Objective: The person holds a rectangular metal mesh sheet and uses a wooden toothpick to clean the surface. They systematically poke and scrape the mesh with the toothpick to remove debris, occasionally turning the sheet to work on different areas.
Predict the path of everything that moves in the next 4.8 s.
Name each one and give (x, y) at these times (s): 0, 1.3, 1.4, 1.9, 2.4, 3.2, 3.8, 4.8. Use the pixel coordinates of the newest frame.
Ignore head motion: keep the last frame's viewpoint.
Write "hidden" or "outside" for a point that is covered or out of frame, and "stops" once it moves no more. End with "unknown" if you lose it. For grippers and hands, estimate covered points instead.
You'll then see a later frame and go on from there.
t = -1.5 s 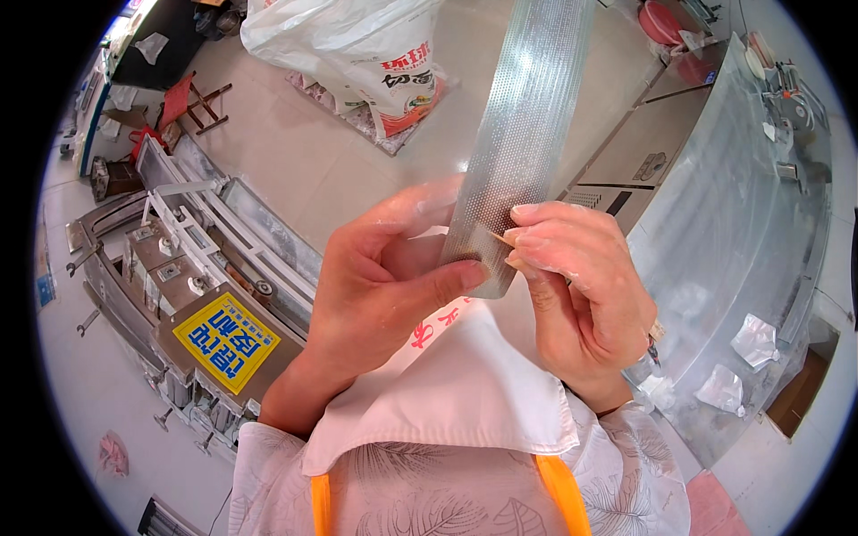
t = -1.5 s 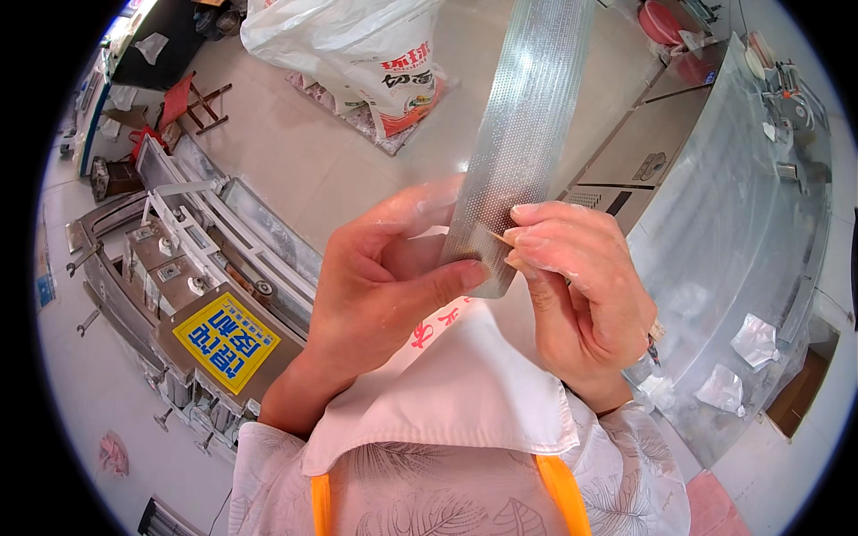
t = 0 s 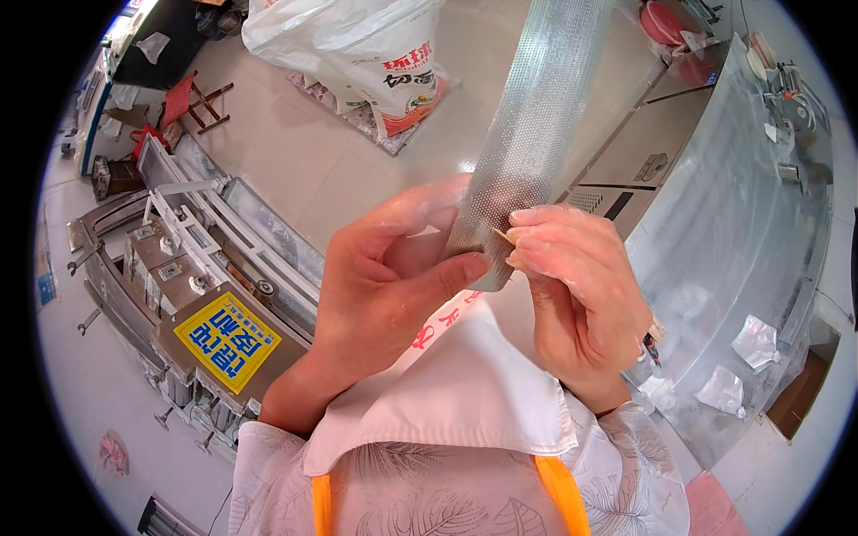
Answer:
wooden toothpick: (505, 237) (501, 228) (499, 227) (509, 227) (504, 226) (501, 225) (508, 226) (507, 219)

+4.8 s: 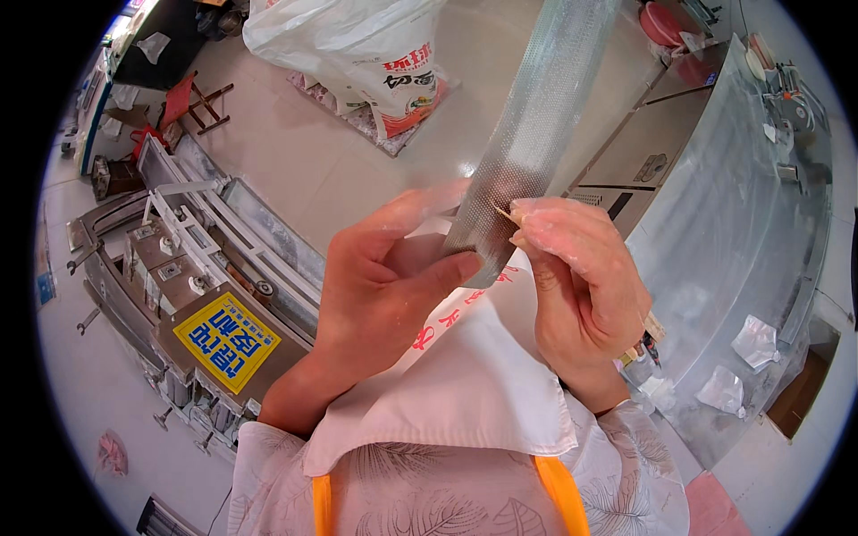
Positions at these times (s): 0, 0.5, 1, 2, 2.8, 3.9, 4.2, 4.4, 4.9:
wooden toothpick: (508, 216) (509, 214) (505, 221) (496, 235) (492, 242) (493, 228) (497, 226) (495, 221) (490, 218)

